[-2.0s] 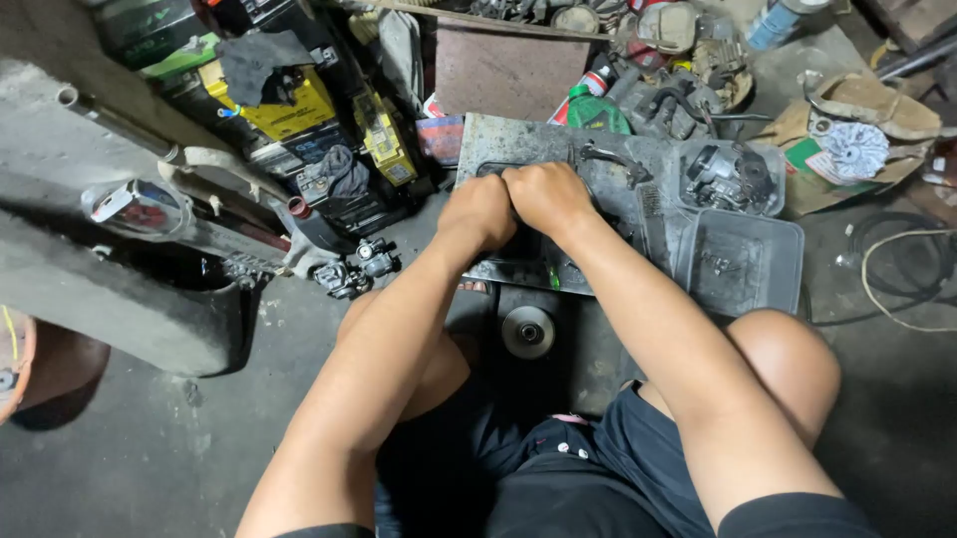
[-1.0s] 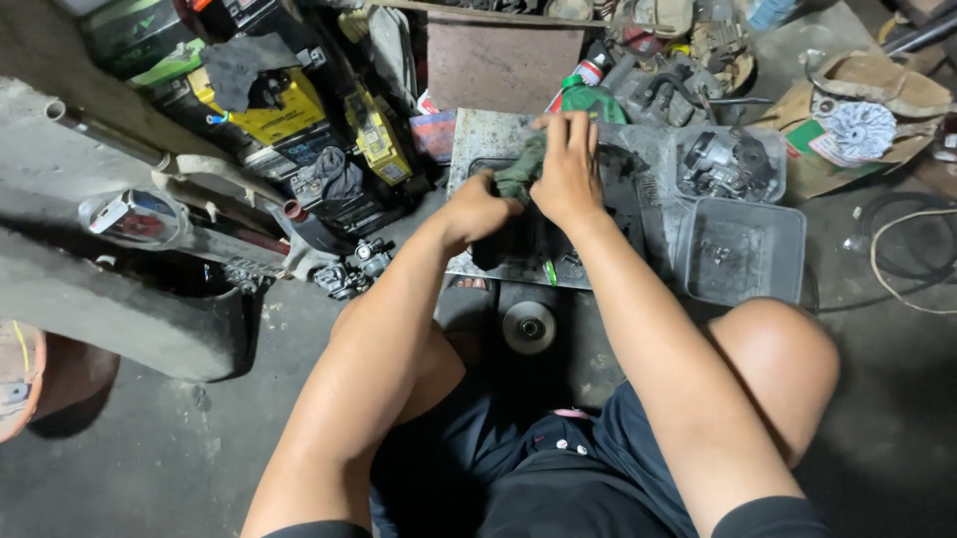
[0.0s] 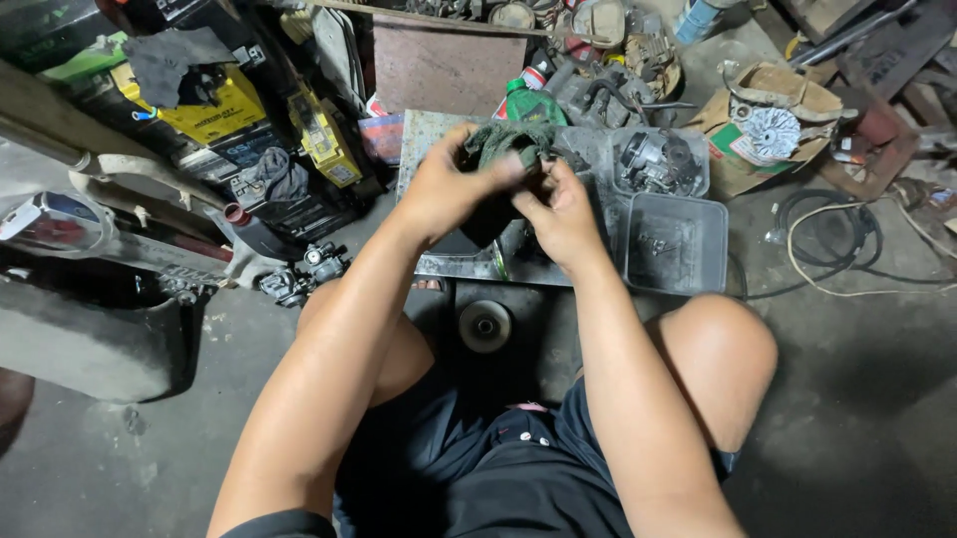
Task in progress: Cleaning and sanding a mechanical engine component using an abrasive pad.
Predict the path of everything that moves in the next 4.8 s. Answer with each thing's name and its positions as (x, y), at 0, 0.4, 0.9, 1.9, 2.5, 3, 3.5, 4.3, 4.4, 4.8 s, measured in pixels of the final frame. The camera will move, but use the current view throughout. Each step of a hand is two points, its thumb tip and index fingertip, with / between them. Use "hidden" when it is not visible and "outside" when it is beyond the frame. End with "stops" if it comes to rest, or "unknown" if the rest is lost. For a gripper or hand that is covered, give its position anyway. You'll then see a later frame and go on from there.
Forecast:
dark green cleaning cloth: (505, 154) (524, 167) (527, 179) (533, 203) (500, 160) (546, 199) (552, 163) (629, 201) (637, 202) (639, 194)
left hand: (531, 163)/(505, 138) (504, 169)/(485, 126) (506, 166)/(490, 129) (523, 202)/(515, 185) (450, 132)/(460, 127) (496, 154)/(495, 178) (554, 190)/(540, 161) (562, 177)/(553, 180) (569, 218)/(548, 199) (588, 255)/(529, 219)
right hand: (508, 192)/(520, 169) (564, 166)/(566, 154) (507, 228)/(547, 150) (545, 191)/(542, 179) (538, 200)/(552, 183) (591, 168)/(584, 170) (581, 211)/(584, 159) (658, 180)/(666, 166) (675, 179)/(684, 166) (675, 179)/(691, 162)

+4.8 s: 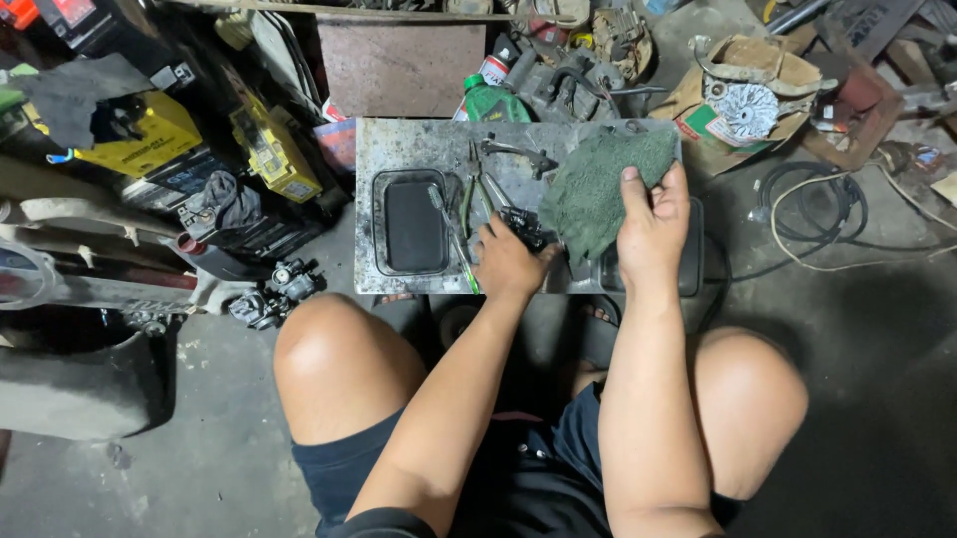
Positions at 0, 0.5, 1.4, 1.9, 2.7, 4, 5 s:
dark green cleaning cloth: (598, 187) (604, 165) (532, 134) (501, 143) (514, 191) (547, 223) (513, 238)
black and silver metal engine component: (522, 232) (487, 207) (487, 111) (455, 119) (448, 213) (439, 198) (462, 209)
left hand: (555, 250)/(492, 216) (503, 195)/(482, 193) (450, 100)/(491, 93) (422, 118)/(444, 75) (419, 145)/(484, 167) (410, 192)/(445, 133) (445, 214)/(469, 155)
right hand: (633, 169)/(649, 149) (633, 147)/(643, 133) (519, 146)/(528, 135) (467, 194)/(488, 157) (498, 256)/(531, 240) (552, 212)/(562, 201) (501, 233)/(501, 165)

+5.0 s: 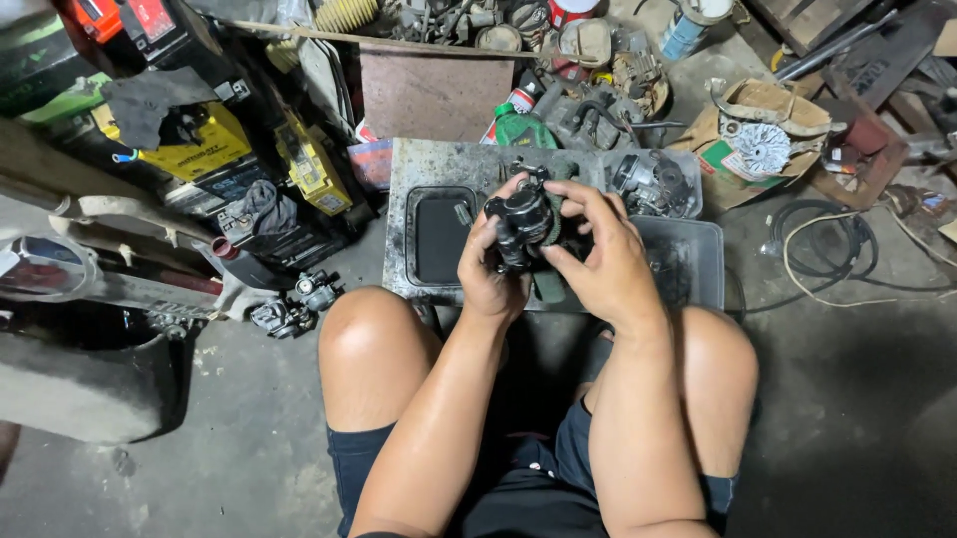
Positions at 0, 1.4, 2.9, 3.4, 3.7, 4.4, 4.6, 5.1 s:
dark green cleaning cloth: (556, 254) (574, 211) (578, 211) (574, 213) (576, 204) (578, 216) (583, 217) (619, 210)
black and silver metal engine component: (522, 220) (496, 219) (537, 229) (531, 226) (516, 214) (537, 227) (526, 224) (507, 211)
left hand: (495, 227)/(518, 174) (467, 192)/(465, 180) (568, 246)/(521, 216) (557, 238)/(512, 212) (540, 226)/(495, 204) (565, 241)/(516, 207) (526, 228)/(502, 195) (487, 208)/(480, 185)
right hand: (544, 249)/(550, 184) (595, 210)/(619, 179) (571, 222)/(579, 195) (585, 192)/(586, 190) (598, 187)/(591, 168) (594, 185)/(592, 173) (618, 184)/(621, 176) (696, 191)/(699, 177)

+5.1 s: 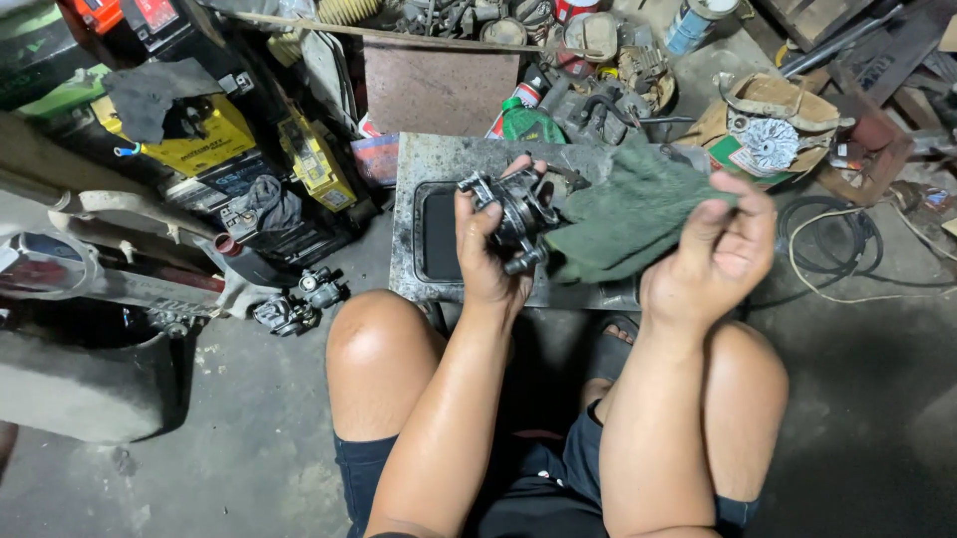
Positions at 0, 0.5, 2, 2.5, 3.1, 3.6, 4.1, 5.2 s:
dark green cleaning cloth: (631, 214) (572, 211) (554, 254) (582, 230) (624, 207) (587, 235) (574, 253) (582, 248)
black and silver metal engine component: (514, 214) (515, 220) (507, 230) (510, 225) (506, 230) (499, 230) (507, 221) (509, 231)
left hand: (495, 210)/(487, 186) (492, 203)/(485, 169) (491, 188)/(510, 179) (484, 187)/(512, 169) (461, 213)/(488, 174) (466, 228)/(488, 176) (485, 229)/(489, 166) (432, 209)/(506, 172)
right hand: (712, 195)/(713, 180) (572, 206)/(580, 178) (525, 259)/(531, 210) (576, 222)/(593, 183) (601, 203)/(594, 176) (614, 204)/(583, 186) (546, 232)/(556, 210) (576, 236)/(594, 200)

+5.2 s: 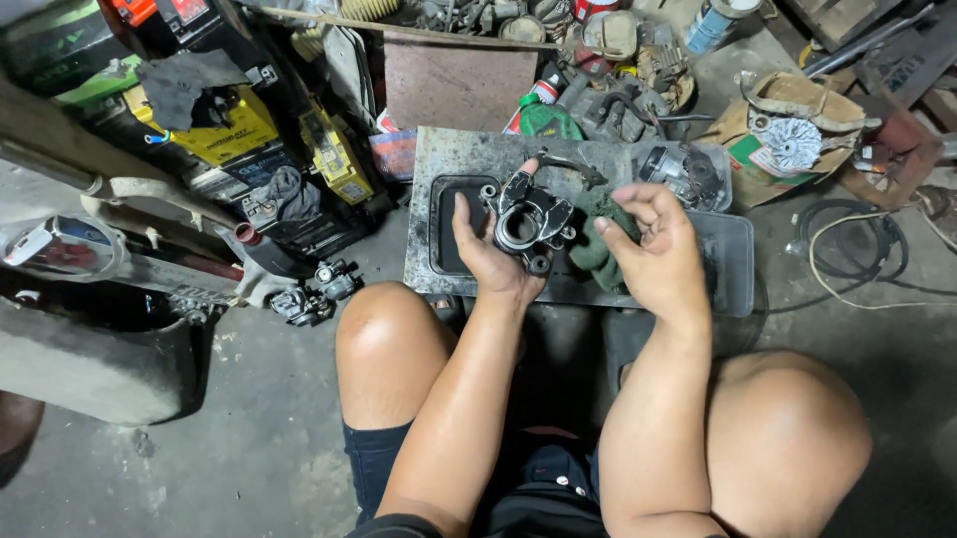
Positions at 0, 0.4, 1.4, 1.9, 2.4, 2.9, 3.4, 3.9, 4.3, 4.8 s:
dark green cleaning cloth: (601, 239) (577, 259) (575, 266) (577, 234) (566, 260) (588, 236) (595, 235) (572, 249) (586, 242) (575, 234)
black and silver metal engine component: (528, 221) (519, 219) (510, 224) (504, 220) (504, 219) (515, 224) (511, 215) (520, 211) (525, 216) (543, 222)
left hand: (452, 199)/(526, 163) (452, 194)/(495, 186) (442, 203)/(486, 193) (435, 200)/(481, 191) (442, 204)/(483, 187) (455, 204)/(496, 179) (452, 193)/(490, 172) (471, 181)/(502, 161) (479, 190)/(516, 170) (523, 200)/(554, 179)
right hand: (596, 227)/(614, 191) (561, 254)/(564, 234) (566, 248)/(561, 232) (579, 217)/(578, 194) (555, 248)/(551, 232) (591, 213)/(595, 194) (594, 212)/(600, 188) (560, 238)/(562, 219) (583, 225)/(584, 205) (570, 228)/(563, 209)

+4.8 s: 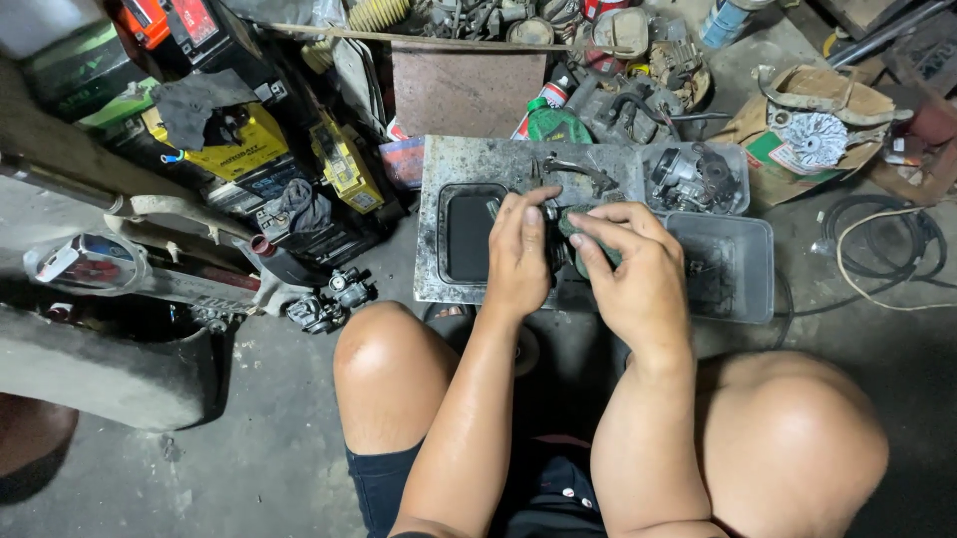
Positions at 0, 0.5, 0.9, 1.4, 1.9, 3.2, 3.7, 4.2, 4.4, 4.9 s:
dark green cleaning cloth: (583, 244) (594, 249) (589, 256) (618, 248) (621, 250) (571, 276) stops
black and silver metal engine component: (550, 232) (555, 235) (549, 235) (561, 258) (556, 262) (515, 242) (522, 237) stops
left hand: (529, 210)/(561, 188) (535, 217)/(567, 189) (528, 214)/(564, 192) (518, 212)/(561, 175) (485, 223)/(545, 179) (437, 223)/(481, 186) (444, 218)/(488, 183) (451, 217)/(493, 183) stops
right hand: (578, 237)/(570, 219) (570, 243)/(576, 225) (571, 261)/(578, 237) (604, 236)/(605, 222) (636, 219)/(634, 200) (611, 213)/(582, 218) (577, 234)/(576, 228) (585, 219)/(579, 227) (579, 220)/(573, 210) (579, 219)/(571, 208)

